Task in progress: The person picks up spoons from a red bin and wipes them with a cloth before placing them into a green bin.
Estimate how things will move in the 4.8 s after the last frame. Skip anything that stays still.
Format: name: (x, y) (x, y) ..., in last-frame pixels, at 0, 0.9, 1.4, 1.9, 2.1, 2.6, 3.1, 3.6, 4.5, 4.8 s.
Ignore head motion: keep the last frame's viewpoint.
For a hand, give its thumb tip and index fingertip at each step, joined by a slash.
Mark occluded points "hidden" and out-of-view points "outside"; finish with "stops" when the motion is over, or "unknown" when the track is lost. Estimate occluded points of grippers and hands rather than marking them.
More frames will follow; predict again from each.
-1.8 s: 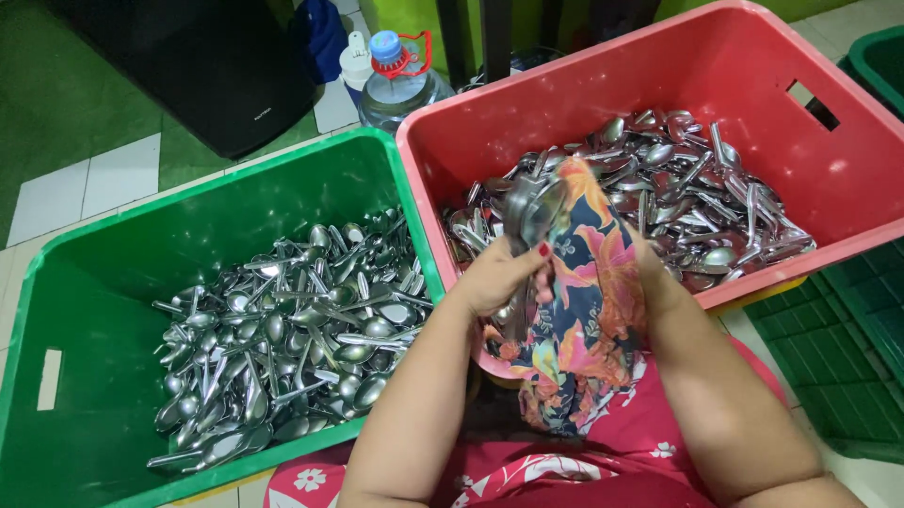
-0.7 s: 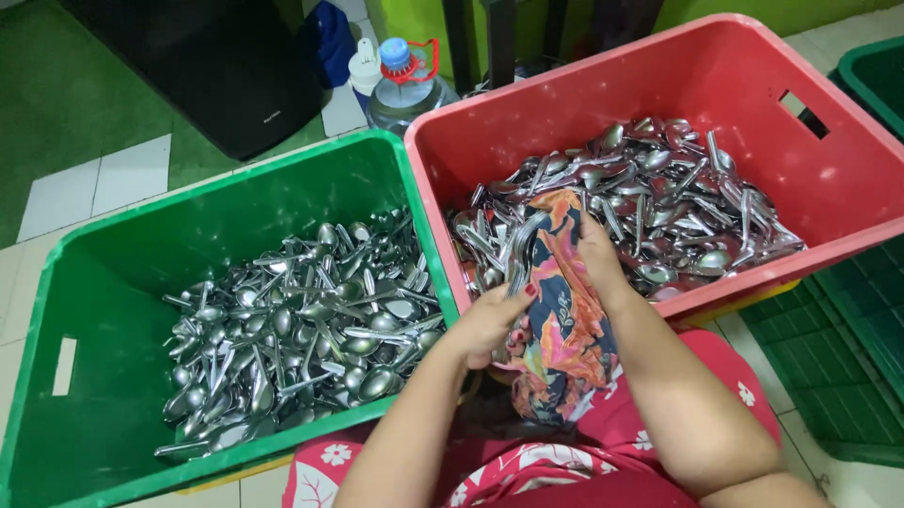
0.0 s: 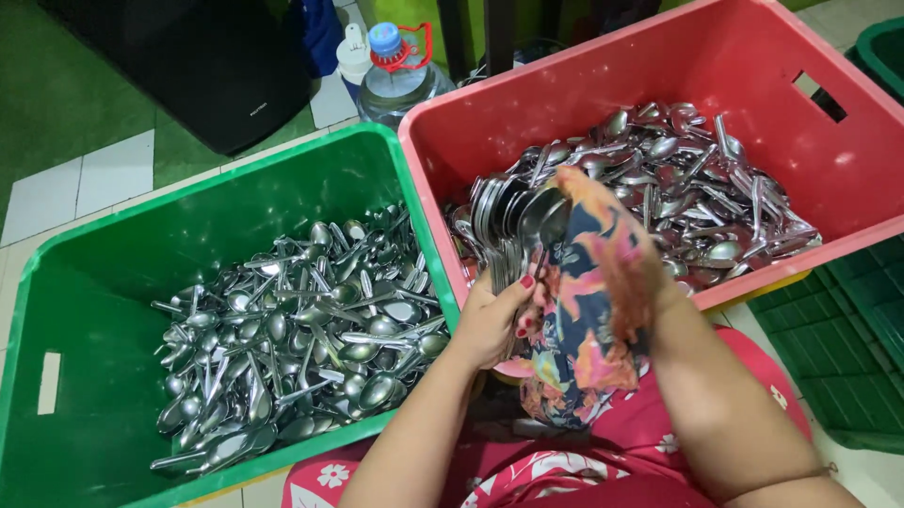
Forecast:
floral cloth: (590, 296) (572, 304) (576, 298) (568, 322) (575, 309) (568, 322) (564, 357) (586, 298) (578, 303) (572, 303)
bunch of metal spoons: (508, 247) (505, 253) (495, 246) (497, 250) (501, 250) (486, 248) (495, 238) (496, 249) (514, 250) (504, 251)
metal spoon: (544, 226) hidden hidden (558, 202) (602, 181) (588, 172) hidden hidden hidden hidden
left hand: (533, 277)/(532, 283) (536, 278)/(534, 287) (531, 268)/(526, 277) (528, 274)/(527, 277) (531, 265)/(527, 277) (526, 263)/(518, 276) (514, 274)/(527, 280) (533, 277)/(526, 277) (538, 284)/(540, 302) (530, 280)/(531, 297)
right hand: (582, 228)/(562, 175) (548, 215)/(558, 203) (584, 207)/(582, 206) (537, 242)/(537, 243) (569, 217)/(570, 203) (534, 255)/(547, 240) (515, 273)/(506, 271) (609, 201)/(572, 212) (589, 211)/(584, 221) (569, 231)/(562, 212)

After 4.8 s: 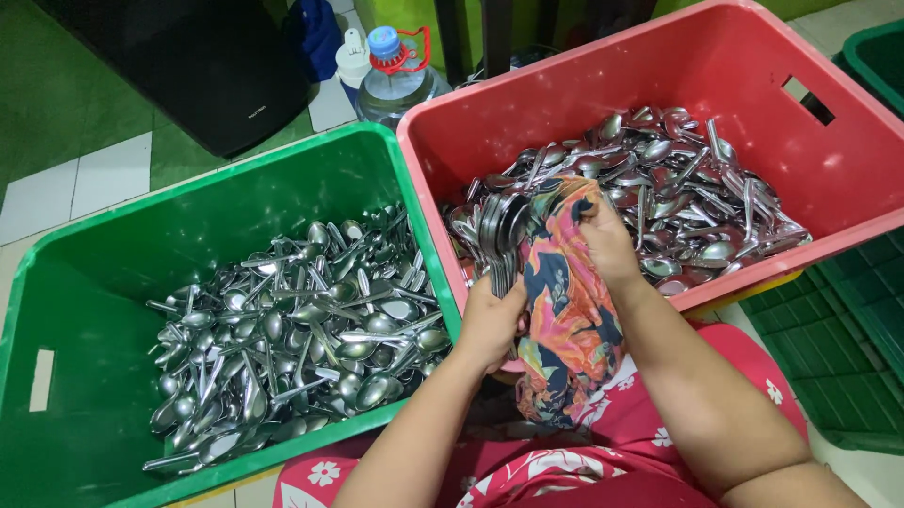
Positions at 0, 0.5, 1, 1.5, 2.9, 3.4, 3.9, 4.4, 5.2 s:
floral cloth: (568, 303) (570, 301) (577, 301) (561, 313) (562, 321) (582, 293) (568, 308) (574, 302) (563, 309)
bunch of metal spoons: (500, 251) (497, 249) (496, 248) (491, 250) (481, 237) (490, 241) (498, 244) (514, 248) (496, 246)
metal spoon: hidden hidden hidden (557, 198) (570, 134) hidden hidden hidden hidden
left hand: (526, 280)/(527, 297) (522, 278)/(523, 296) (528, 272)/(524, 288) (514, 266)/(516, 278) (505, 261)/(511, 273) (516, 269)/(516, 271) (525, 276)/(520, 282) (542, 280)/(540, 289) (524, 278)/(525, 283)
right hand: (564, 231)/(557, 213) (569, 211)/(574, 190) (596, 219)/(595, 215) (545, 233)/(542, 239) (555, 242)/(542, 237) (625, 210)/(586, 177) (531, 250)/(540, 197) (584, 205)/(575, 224) (530, 241)/(536, 231)

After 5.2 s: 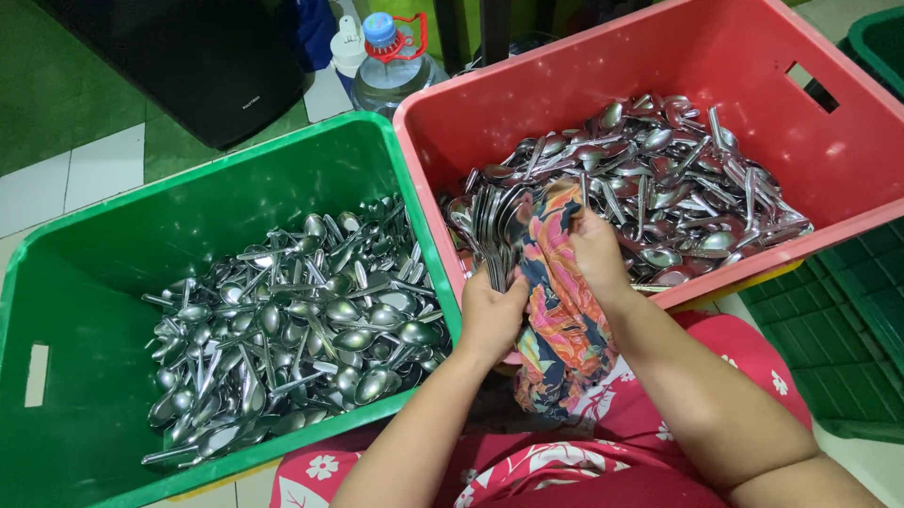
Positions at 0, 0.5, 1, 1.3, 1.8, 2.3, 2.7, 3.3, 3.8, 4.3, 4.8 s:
floral cloth: (562, 303) (568, 300) (558, 308) (560, 315) (574, 288) (570, 295) (570, 291) (577, 291) (566, 302) (572, 297) (561, 311)
metal spoon: (559, 195) (584, 176) (593, 170) (558, 158) hidden hidden hidden hidden hidden hidden hidden
metal spoon: hidden hidden hidden hidden hidden hidden hidden hidden (564, 191) (592, 170) (582, 165)
left hand: (523, 272)/(524, 278) (531, 271)/(529, 276) (521, 259)/(515, 270) (505, 248)/(512, 262) (513, 261)/(518, 268) (530, 270)/(526, 278) (529, 273)/(528, 286) (532, 273)/(528, 286) (521, 265)/(520, 277) (522, 261)/(522, 275) (520, 261)/(512, 271)
right hand: (529, 235)/(535, 224) (559, 217)/(553, 221) (542, 237)/(545, 209) (547, 242)/(529, 231) (556, 191)/(543, 184) (537, 225)/(561, 215) (546, 219)/(558, 181) (590, 207)/(597, 205) (538, 238)/(540, 236) (550, 237)/(556, 216) (530, 246)/(521, 228)

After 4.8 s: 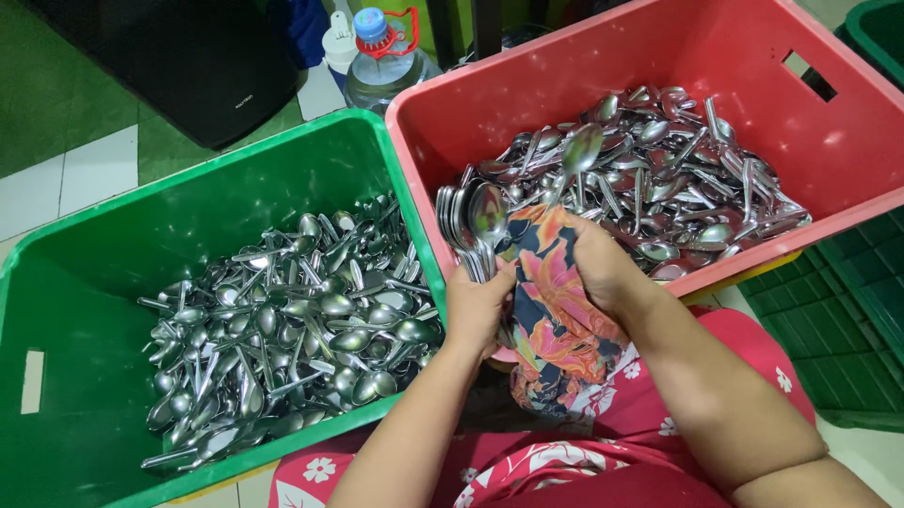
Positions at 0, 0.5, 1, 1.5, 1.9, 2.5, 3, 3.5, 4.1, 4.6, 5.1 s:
floral cloth: (558, 308) (555, 337) (566, 294) (573, 289) (570, 285) (577, 286) (565, 302) (576, 296) (560, 306) (555, 313) (567, 296)
bunch of metal spoons: (476, 237) (485, 228) (482, 236) (507, 246) (502, 246) (497, 242) (489, 242) (489, 244) (478, 237) (488, 234) (493, 243)
metal spoon: (576, 161) (442, 214) hidden hidden hidden hidden hidden hidden hidden hidden hidden
metal spoon: hidden hidden hidden hidden hidden hidden (563, 188) (606, 164) (583, 133) hidden hidden
left hand: (516, 258)/(509, 269) (498, 264)/(508, 267) (520, 263)/(516, 269) (534, 272)/(531, 289) (527, 274)/(530, 291) (522, 268)/(521, 285) (512, 259)/(512, 276) (514, 253)/(509, 273) (513, 260)/(508, 274) (510, 275)/(515, 288) (527, 272)/(528, 270)
right hand: (526, 243)/(516, 226) (504, 277)/(520, 270) (545, 225)/(544, 191) (564, 182)/(571, 190) (554, 218)/(574, 167) (642, 194)/(625, 193) (553, 221)/(540, 230) (560, 213)/(573, 210) (537, 224)/(520, 235) (528, 253)/(527, 233) (529, 233)/(540, 217)

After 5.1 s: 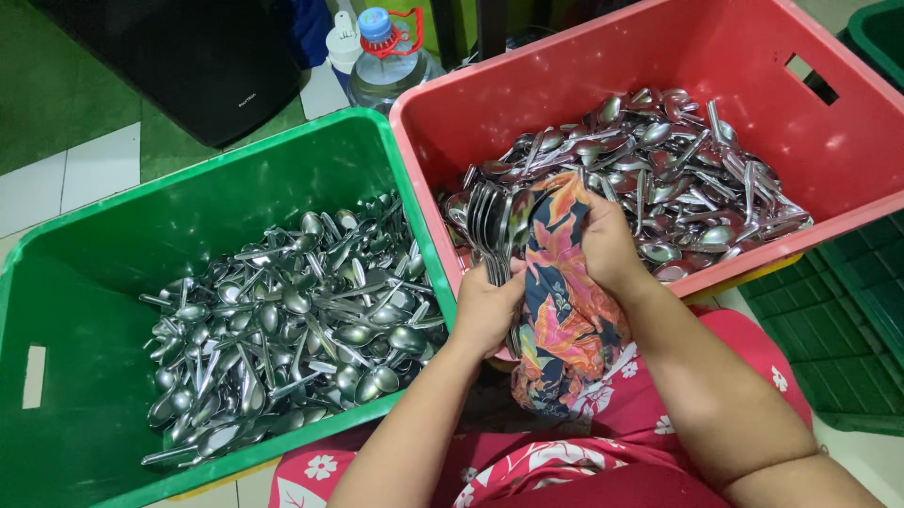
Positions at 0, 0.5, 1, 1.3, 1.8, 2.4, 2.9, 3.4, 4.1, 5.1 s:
floral cloth: (568, 294) (573, 286) (580, 283) (587, 283) (570, 296) (580, 289) (565, 306) (570, 301) (562, 315) (567, 302)
metal spoon: hidden hidden hidden hidden (571, 182) (623, 155) (588, 143) (593, 112) (495, 144) hidden
left hand: (529, 269)/(529, 268) (530, 269)/(532, 279) (529, 275)/(531, 283) (524, 271)/(524, 277) (516, 264)/(519, 271) (520, 257)/(515, 272) (513, 262)/(513, 272) (496, 258)/(519, 266) (520, 262)/(529, 276) (532, 270)/(540, 279)
right hand: (532, 230)/(543, 215) (590, 197)/(591, 190) (573, 200)/(589, 187) (585, 211)/(590, 200) (564, 244)/(550, 243) (569, 214)/(569, 195) (544, 207)/(521, 228) (562, 214)/(560, 213) (527, 270)/(517, 228) (530, 236)/(544, 225)

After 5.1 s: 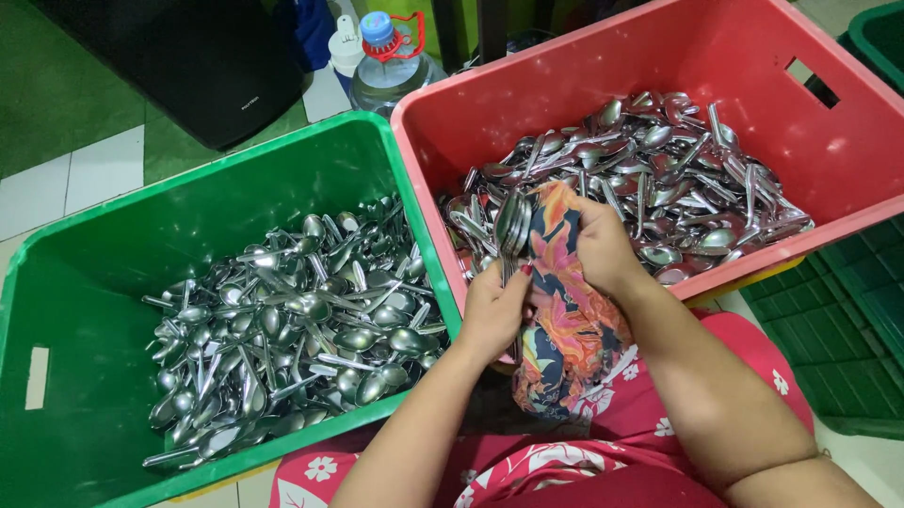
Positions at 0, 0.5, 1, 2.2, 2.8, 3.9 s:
floral cloth: (568, 303) (570, 294) (577, 290) (576, 296) (564, 324) (578, 288)
bunch of metal spoons: (510, 240) (506, 240) (506, 241) (497, 243) (489, 240) (538, 248)
metal spoon: hidden hidden hidden (593, 167) (531, 162) hidden
left hand: (532, 271)/(541, 280) (523, 271)/(529, 286) (524, 269)/(534, 274) (526, 256)/(529, 273) (506, 254)/(514, 279) (532, 272)/(550, 285)
right hand: (530, 238)/(544, 226) (543, 223)/(558, 201) (595, 189)/(582, 196) (580, 198)/(539, 210) (538, 251)/(526, 250) (575, 201)/(559, 189)

